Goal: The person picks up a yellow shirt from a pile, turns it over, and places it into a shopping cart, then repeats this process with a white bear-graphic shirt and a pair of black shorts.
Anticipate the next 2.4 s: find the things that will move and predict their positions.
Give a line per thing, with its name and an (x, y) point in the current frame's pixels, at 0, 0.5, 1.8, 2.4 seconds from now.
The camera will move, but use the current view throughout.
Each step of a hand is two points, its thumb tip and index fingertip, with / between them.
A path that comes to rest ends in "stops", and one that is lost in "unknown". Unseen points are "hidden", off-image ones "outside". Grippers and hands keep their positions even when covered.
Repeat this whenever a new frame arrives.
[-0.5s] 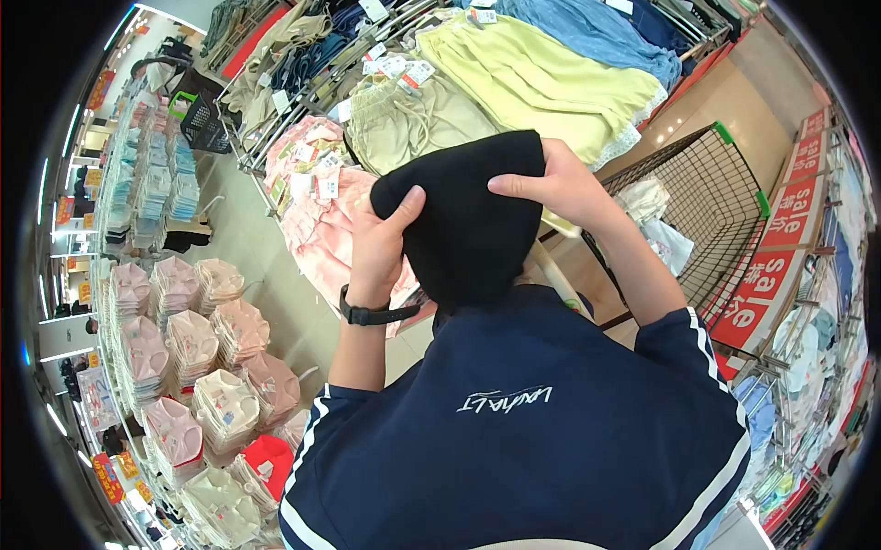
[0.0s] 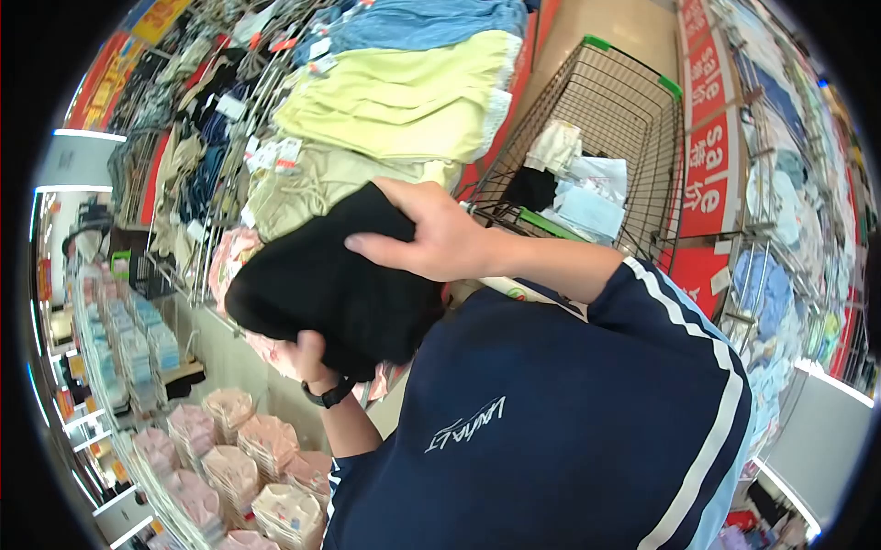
folded black shorts: (337, 282) (405, 247) (599, 143) (599, 143)
left hand: (314, 332)/(275, 285) (413, 263)/(341, 225) (509, 239)/(507, 225) (482, 249)/(482, 243)
right hand: (363, 252)/(359, 224) (457, 289)/(442, 258) (610, 185)/(621, 189) (510, 185)/(511, 192)

